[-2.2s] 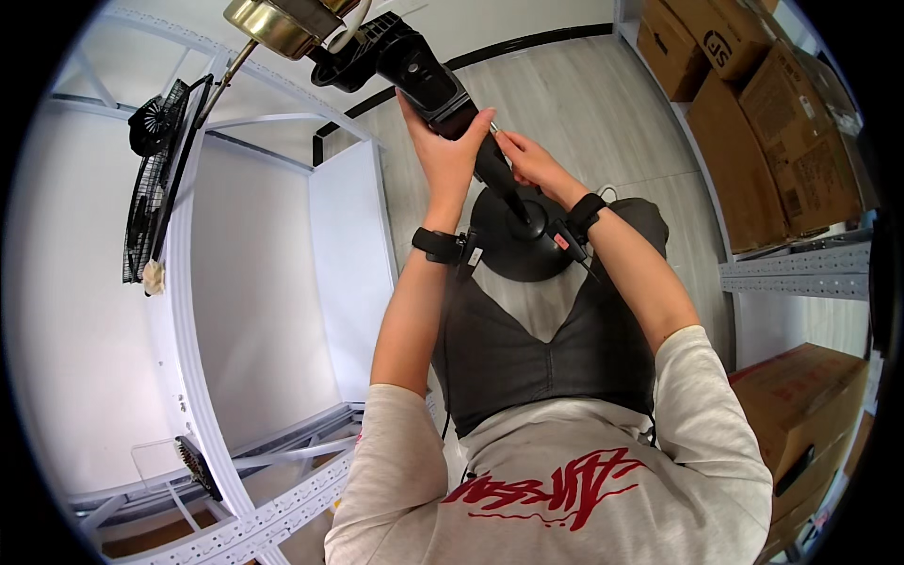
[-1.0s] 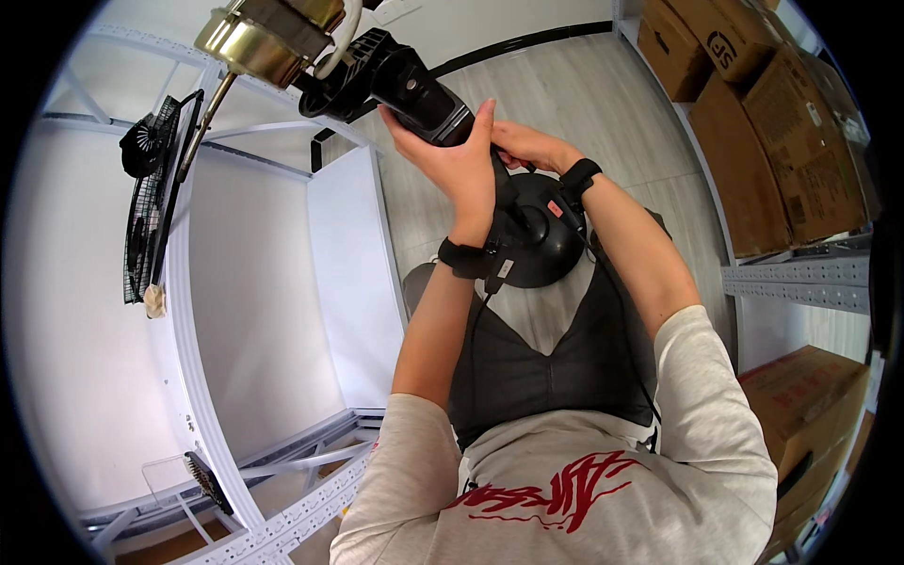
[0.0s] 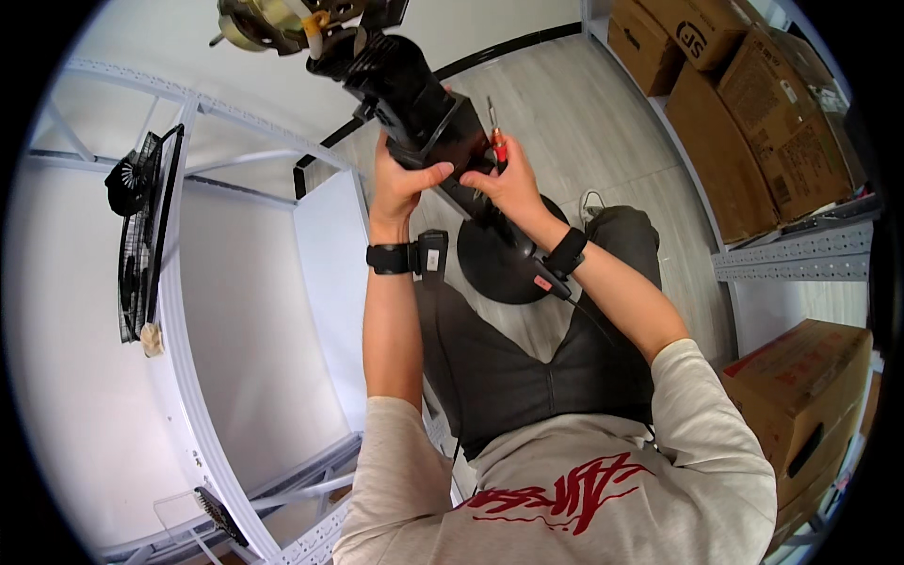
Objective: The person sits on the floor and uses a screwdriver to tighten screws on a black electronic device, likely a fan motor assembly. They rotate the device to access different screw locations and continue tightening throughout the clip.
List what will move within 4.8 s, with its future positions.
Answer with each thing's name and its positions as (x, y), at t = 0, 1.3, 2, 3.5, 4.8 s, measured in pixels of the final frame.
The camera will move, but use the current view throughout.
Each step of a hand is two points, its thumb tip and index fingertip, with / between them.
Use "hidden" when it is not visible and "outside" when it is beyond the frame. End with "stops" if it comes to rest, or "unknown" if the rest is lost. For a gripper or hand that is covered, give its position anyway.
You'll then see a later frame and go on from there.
red and black screwdriver: (499, 144) (516, 228) (517, 226) (519, 219) (515, 218)
left hand: (455, 170)/(428, 94) (485, 204)/(458, 183) stops
right hand: (456, 176)/(487, 139) (519, 236)/(525, 231) (522, 235)/(527, 229) (525, 222)/(532, 218) (520, 220)/(523, 224)

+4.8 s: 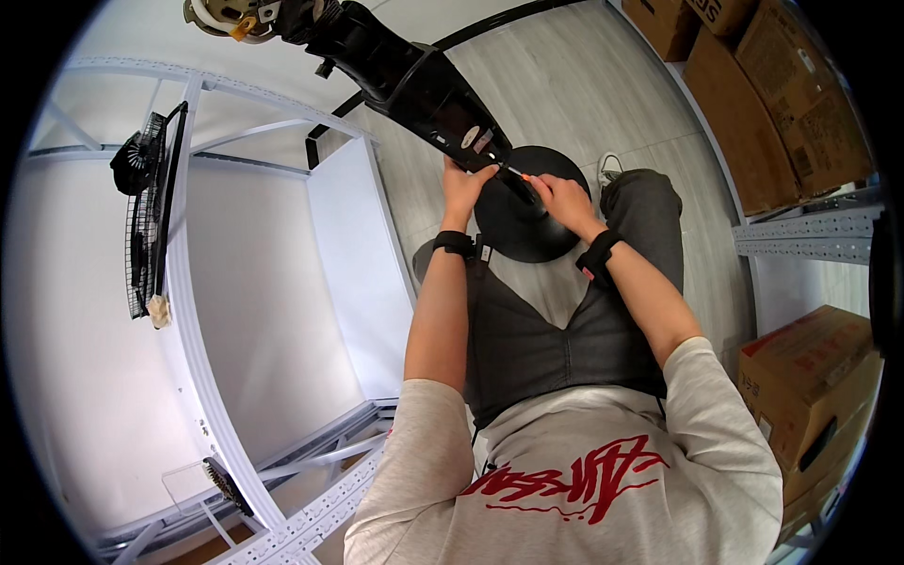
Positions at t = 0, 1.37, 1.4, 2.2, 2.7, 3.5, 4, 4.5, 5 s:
black pedestal fan with exposed motor: (444, 110) (440, 103) (439, 102) (452, 83) (443, 97) (454, 110) (452, 120) (449, 125) (428, 117)
red and black screwdriver: (527, 178) (495, 94) (494, 94) (489, 70) (494, 85) (515, 104) (464, 117) (434, 115) (407, 108)
left hand: (494, 167)/(468, 139) (433, 133)/(425, 80) (433, 133)/(426, 80) (478, 93)/(450, 68) (448, 128)/(429, 80) (435, 103)/(390, 68) (438, 72)/(399, 56) (444, 69)/(407, 62) (417, 67)/(383, 66)
right hand: (532, 180)/(535, 185) (477, 107)/(479, 103) (476, 106)/(478, 103) (478, 71)/(484, 93) (477, 92)/(476, 103) (513, 137)/(518, 103) (487, 141)/(491, 113) (458, 138)/(464, 112) (441, 128)/(429, 105)

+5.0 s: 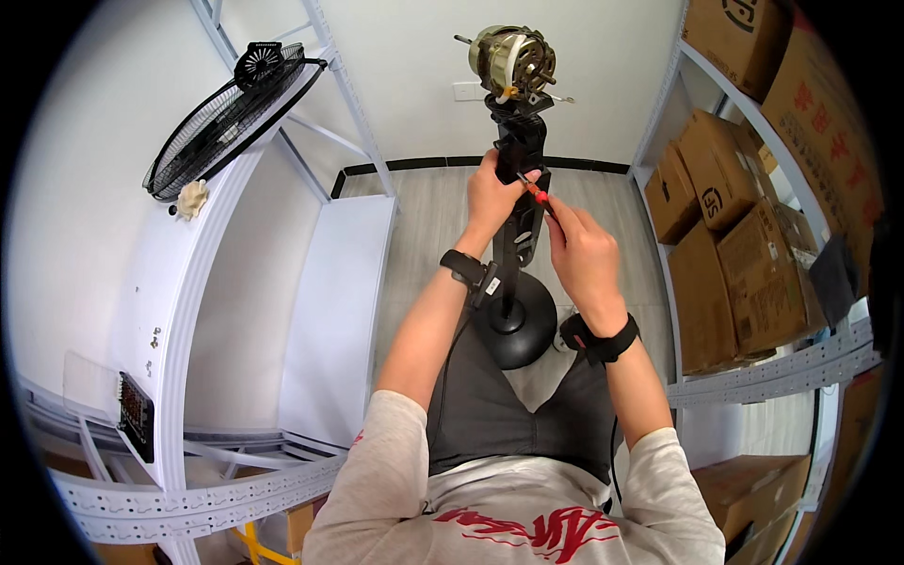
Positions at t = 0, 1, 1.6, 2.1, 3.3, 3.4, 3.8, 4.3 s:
right hand: (553, 219)/(555, 202) (548, 198)/(552, 187) (551, 205)/(561, 203) (559, 206)/(568, 200) (562, 207)/(572, 205) (564, 209)/(570, 206) (563, 219)/(568, 213) (563, 207)/(576, 201)

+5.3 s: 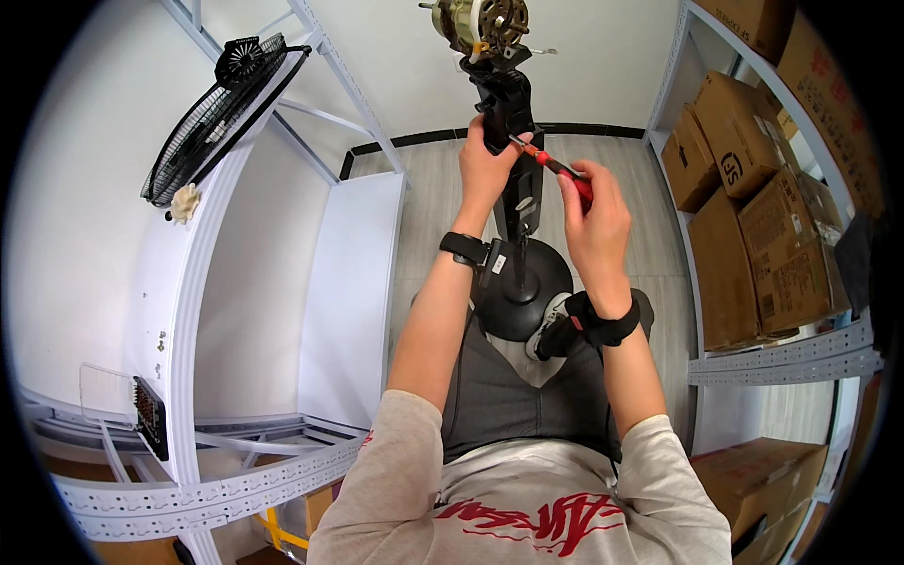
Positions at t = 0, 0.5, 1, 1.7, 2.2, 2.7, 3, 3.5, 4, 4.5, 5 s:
red and black screwdriver: (548, 161) (548, 164) (552, 163) (549, 163) (544, 162) (556, 167) (543, 169) (547, 168) (545, 170) (557, 177) (560, 197)
left hand: (529, 135)/(496, 118) (528, 135)/(493, 117) (502, 156)/(473, 136) (525, 137)/(488, 111) (518, 134)/(488, 115) (515, 133)/(489, 116) (514, 134)/(487, 115) (517, 134)/(490, 113) (514, 134)/(490, 113) (514, 138)/(482, 113) (501, 166)/(512, 151)
right hand: (564, 179)/(579, 164) (561, 182)/(573, 167) (575, 189)/(580, 176) (561, 186)/(570, 174) (556, 190)/(563, 178) (568, 182)/(588, 166) (553, 196)/(571, 184) (551, 188)/(564, 178) (554, 191)/(569, 183) (569, 204)/(581, 192) (573, 218)/(585, 207)

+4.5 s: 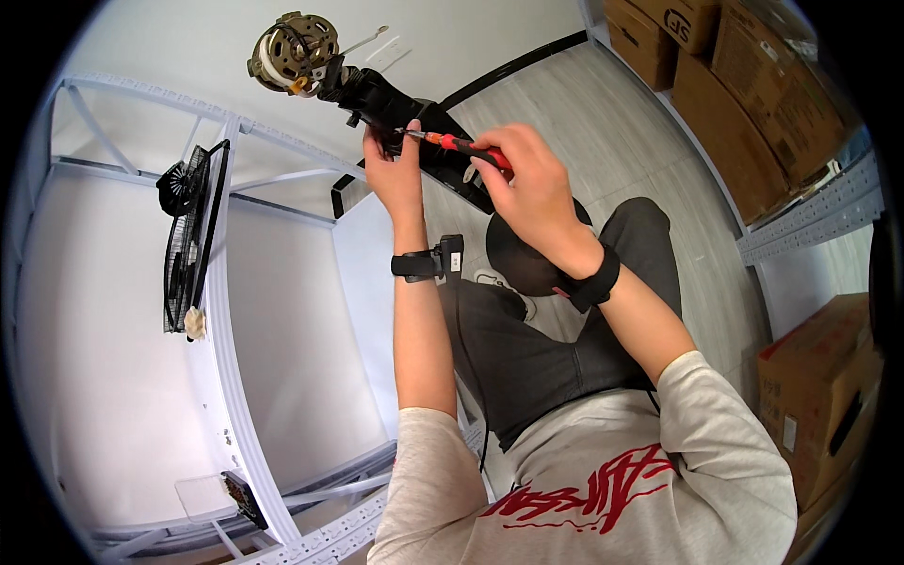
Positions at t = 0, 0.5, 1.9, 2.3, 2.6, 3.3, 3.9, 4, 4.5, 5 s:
red and black screwdriver: (455, 144) (468, 163) (456, 113) (456, 107) (450, 111) (459, 113) (462, 108) (462, 107) (461, 114) (457, 115)
left hand: (414, 123)/(379, 117) (418, 157)/(416, 139) (427, 122)/(399, 125) (427, 121)/(403, 122) (425, 121)/(403, 125) stops
right hand: (485, 162)/(487, 145) (495, 175)/(498, 158) (473, 126)/(482, 112) (470, 117)/(478, 106) (466, 121)/(473, 109) (477, 120)/(498, 132) (463, 106)/(475, 117) (463, 99)/(474, 122) (464, 123)/(493, 142) (466, 115)/(484, 114)

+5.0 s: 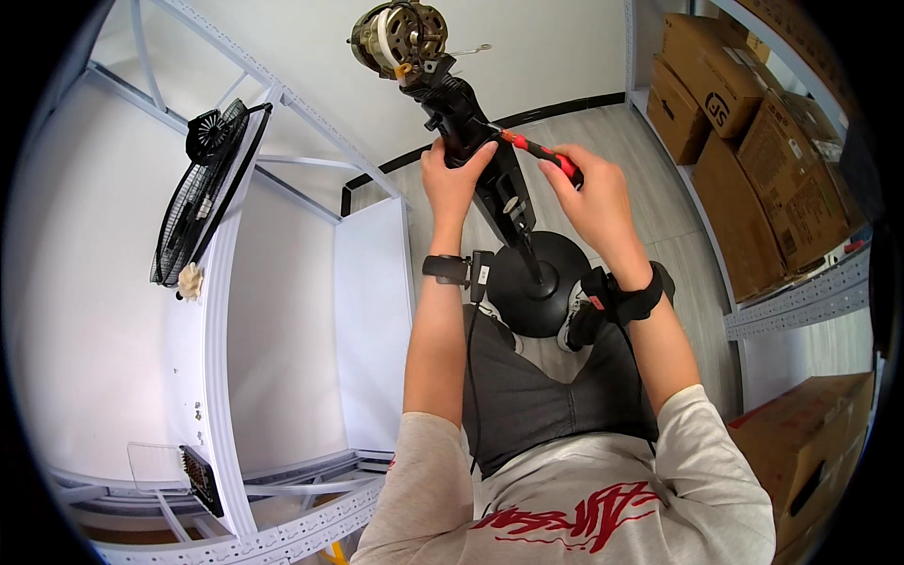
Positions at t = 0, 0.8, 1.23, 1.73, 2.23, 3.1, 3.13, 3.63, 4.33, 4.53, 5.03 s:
red and black screwdriver: (534, 148) (532, 150) (535, 147) (536, 147) (545, 142) (540, 144) (540, 144) (557, 168) (540, 218) (532, 214) (520, 220)
right hand: (546, 151)/(555, 155) (546, 168)/(562, 162) (547, 161)/(564, 153) (546, 157)/(558, 145) (558, 152)/(570, 149) (561, 159)/(565, 145) (562, 159)/(566, 146) (578, 188)/(583, 179) (557, 229)/(561, 221) (547, 225)/(552, 216) (530, 235)/(538, 224)

